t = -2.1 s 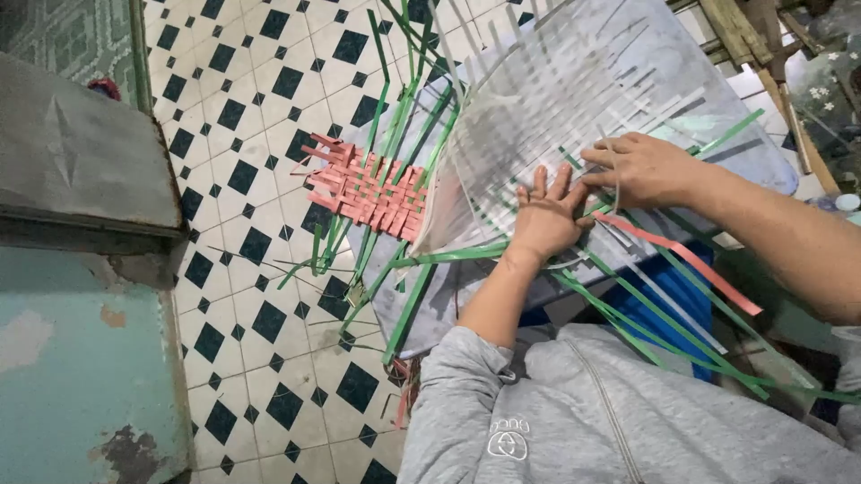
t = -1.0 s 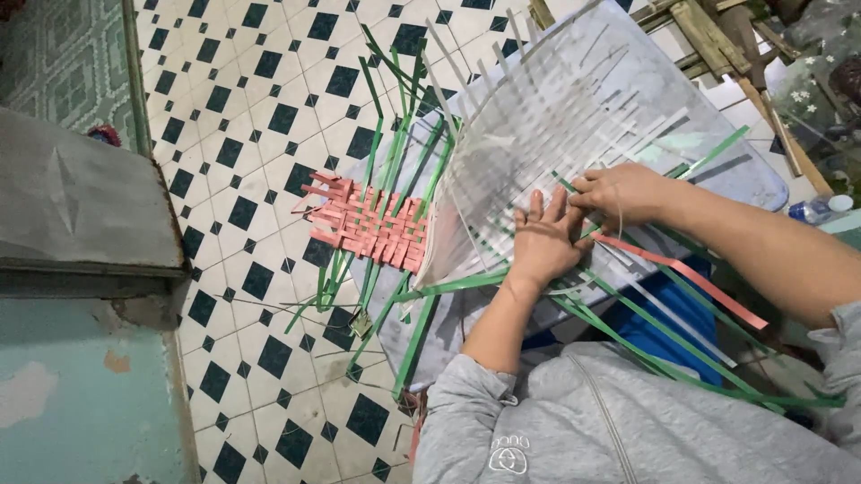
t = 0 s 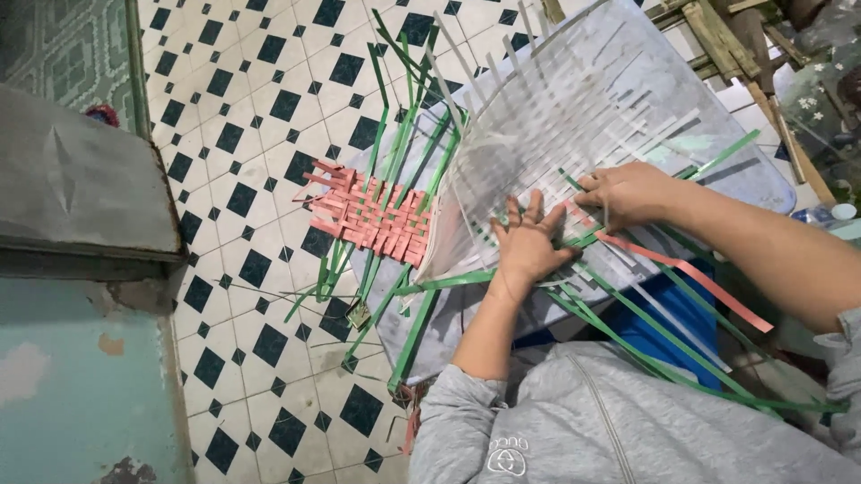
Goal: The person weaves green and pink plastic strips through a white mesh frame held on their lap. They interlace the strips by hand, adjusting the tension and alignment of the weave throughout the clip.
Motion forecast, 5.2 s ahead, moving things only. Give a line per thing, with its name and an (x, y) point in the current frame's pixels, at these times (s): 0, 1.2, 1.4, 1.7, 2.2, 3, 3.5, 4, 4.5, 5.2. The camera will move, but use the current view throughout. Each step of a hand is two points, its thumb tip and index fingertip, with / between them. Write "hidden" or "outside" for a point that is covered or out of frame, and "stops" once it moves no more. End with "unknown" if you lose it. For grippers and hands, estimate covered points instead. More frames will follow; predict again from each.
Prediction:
thin white plastic strip: (607, 212) (615, 211) (618, 214) (622, 207) (628, 198) (623, 200) (593, 251) (590, 250) (591, 271) (590, 298)
left hand: (576, 254)/(562, 208) (589, 254)/(558, 204) (589, 253)/(557, 203) (587, 254)/(557, 202) (585, 250)/(555, 203) (586, 253)/(560, 204) (607, 256)/(568, 217) (605, 243)/(573, 207) (602, 257)/(578, 214) (597, 268)/(581, 220)
right hand: (612, 233)/(588, 204) (614, 231)/(585, 205) (615, 230)/(586, 204) (614, 233)/(585, 206) (640, 224)/(591, 183) (672, 198)/(611, 168) (660, 185)/(608, 176) (656, 197)/(609, 178) (656, 197)/(605, 191) (665, 208)/(599, 205)

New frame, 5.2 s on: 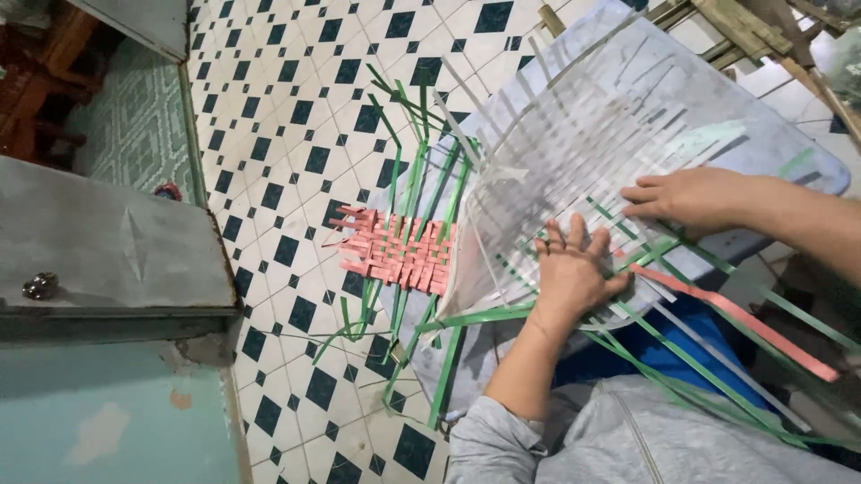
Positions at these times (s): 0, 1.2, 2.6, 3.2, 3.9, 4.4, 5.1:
thin white plastic strip: (627, 312) (619, 300) (629, 263) (623, 257) (630, 255) (627, 246) (624, 248)
left hand: (629, 279)/(605, 230) (627, 285)/(611, 244) (619, 283)/(609, 237) (603, 286)/(584, 240) (609, 281)/(589, 241) (597, 291)/(582, 249) (585, 303)/(583, 251)
right hand: (697, 206)/(623, 212) (700, 203)/(628, 215) (656, 268)/(592, 232) (659, 268)/(594, 231) (660, 271)/(596, 234) (664, 272)/(599, 233) (667, 275)/(601, 236)

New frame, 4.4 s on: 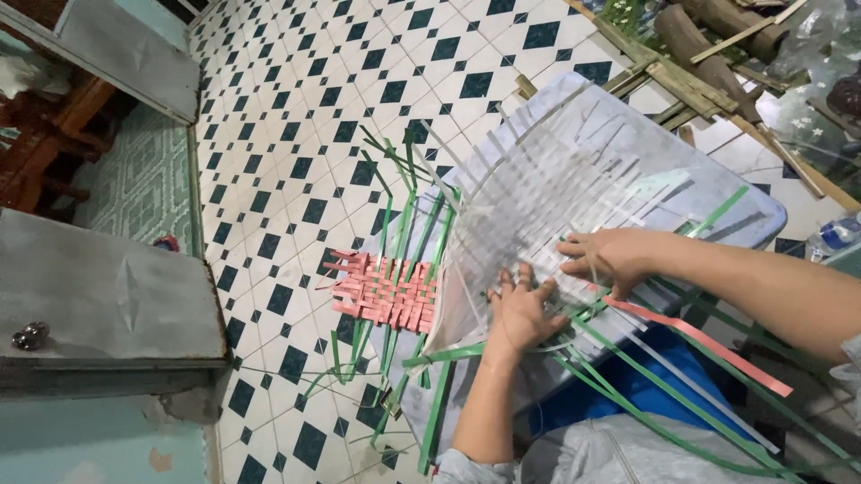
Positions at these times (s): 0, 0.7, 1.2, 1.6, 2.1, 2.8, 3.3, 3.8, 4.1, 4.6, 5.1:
white woven plastic strip panel: (537, 227) (539, 231) (546, 230) (542, 220) stops
thin white plastic strip: (593, 280) (591, 281) (602, 285) (595, 279) (590, 282) (599, 281) (592, 293) (585, 301) (593, 300) (601, 286) (590, 292)
left hand: (568, 321)/(554, 284) (558, 333)/(554, 285) (565, 344)/(558, 286) (561, 339)/(557, 282) (574, 324)/(556, 280) (590, 319)/(564, 254) (597, 313)/(567, 272) (606, 306)/(574, 266) (604, 298)/(573, 255) (602, 298)/(579, 247) (592, 303)/(574, 252)
right hand: (628, 303)/(569, 269) (631, 305)/(571, 271) (629, 309)/(570, 273) (623, 298)/(569, 266) (626, 292)/(562, 267) (619, 299)/(563, 267) (662, 285)/(588, 246) (644, 273)/(590, 252) (646, 270)/(586, 247) (642, 261)/(573, 246) (639, 264)/(571, 249)

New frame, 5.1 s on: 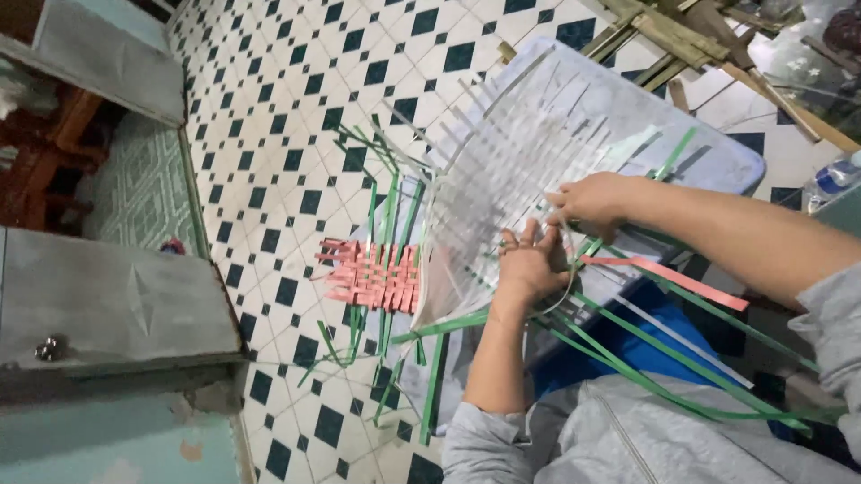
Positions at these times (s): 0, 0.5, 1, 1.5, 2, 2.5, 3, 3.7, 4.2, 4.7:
white woven plastic strip panel: (519, 192) (521, 192) (520, 192) (518, 191) (517, 188) (513, 188) (510, 199) stops
thin white plastic strip: (574, 266) (578, 265) (580, 257) (575, 262) (575, 262) (575, 266) (577, 296) (616, 314) (640, 322) (637, 312)
left hand: (575, 278)/(555, 228) (571, 280)/(560, 238) (569, 278)/(559, 236) (574, 279)/(559, 238) (568, 276)/(558, 236) (571, 281)/(556, 239) (565, 278)/(551, 231) (568, 293)/(556, 277) (567, 295)/(551, 283) (569, 302)/(555, 279)
right hand: (622, 234)/(554, 224) (617, 238)/(556, 229) (618, 233)/(554, 227) (620, 236)/(557, 227) (613, 236)/(562, 228) (618, 234)/(577, 217) (614, 258)/(554, 229) (590, 254)/(595, 249) (609, 257)/(583, 247) (565, 245)/(583, 244)

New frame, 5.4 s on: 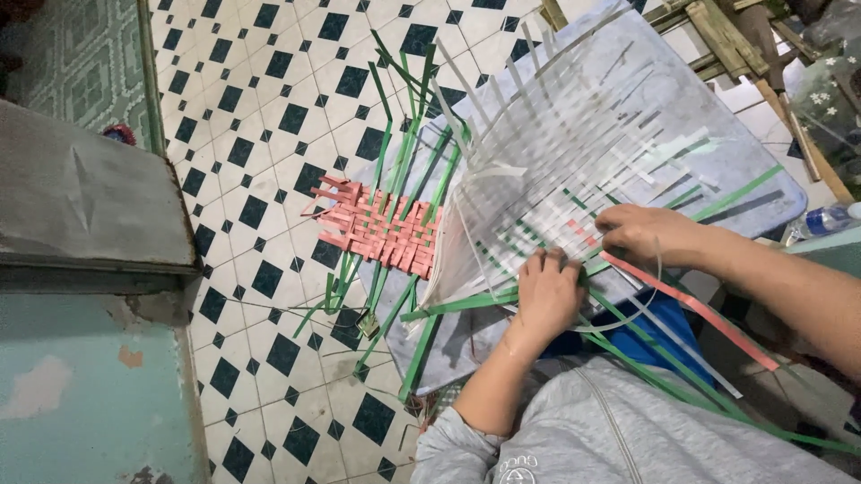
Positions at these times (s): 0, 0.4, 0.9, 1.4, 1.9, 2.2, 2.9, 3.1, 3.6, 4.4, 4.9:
thin white plastic strip: (651, 296) (647, 283) (608, 267) (600, 256) (617, 254) (638, 268) (596, 267) (611, 261) (604, 259) (588, 281) (592, 281)
left hand: (581, 293)/(577, 267) (581, 291)/(575, 264) (568, 257)/(565, 258) (571, 254)/(575, 244) (570, 259)/(575, 235) (554, 278)/(554, 270) (570, 253)/(563, 247) (581, 275)/(566, 253) (588, 275)/(570, 240) (595, 269)/(571, 239) (594, 269)/(572, 233)
right hand: (620, 255)/(605, 246) (616, 257)/(609, 247) (617, 255)/(609, 247) (612, 253)/(614, 251) (606, 254)/(616, 254) (603, 253)/(607, 250) (603, 251)/(609, 250) (603, 248)/(605, 248) (603, 244)/(605, 242) (689, 210)/(665, 201) (660, 210)/(622, 195)

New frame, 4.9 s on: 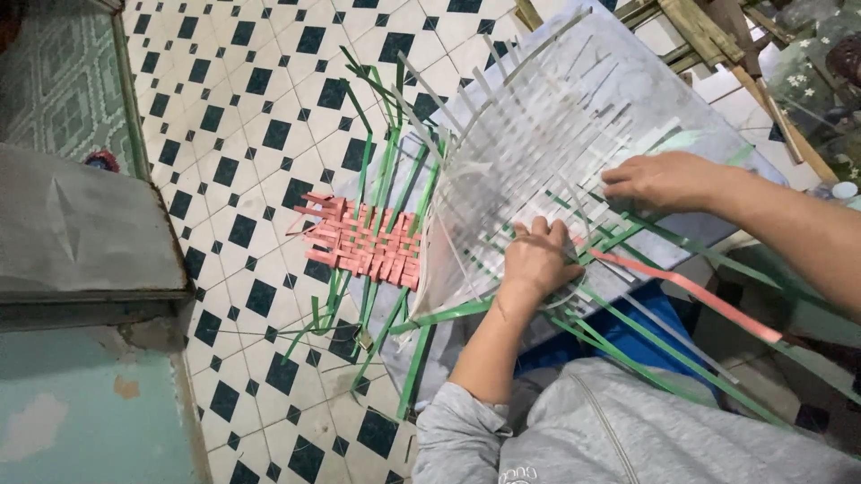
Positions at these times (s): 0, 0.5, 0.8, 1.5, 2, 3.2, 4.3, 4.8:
thin white plastic strip: (581, 282) (585, 278) (584, 280) (587, 275) (598, 243) (608, 233) (613, 215) (610, 215)
right hand: (645, 205)/(606, 192) (647, 197)/(607, 192) (641, 202)/(646, 204) (645, 213)/(634, 206) (627, 225)/(602, 214) (602, 225)/(573, 220) (623, 224)/(581, 218) (602, 219)/(581, 220)

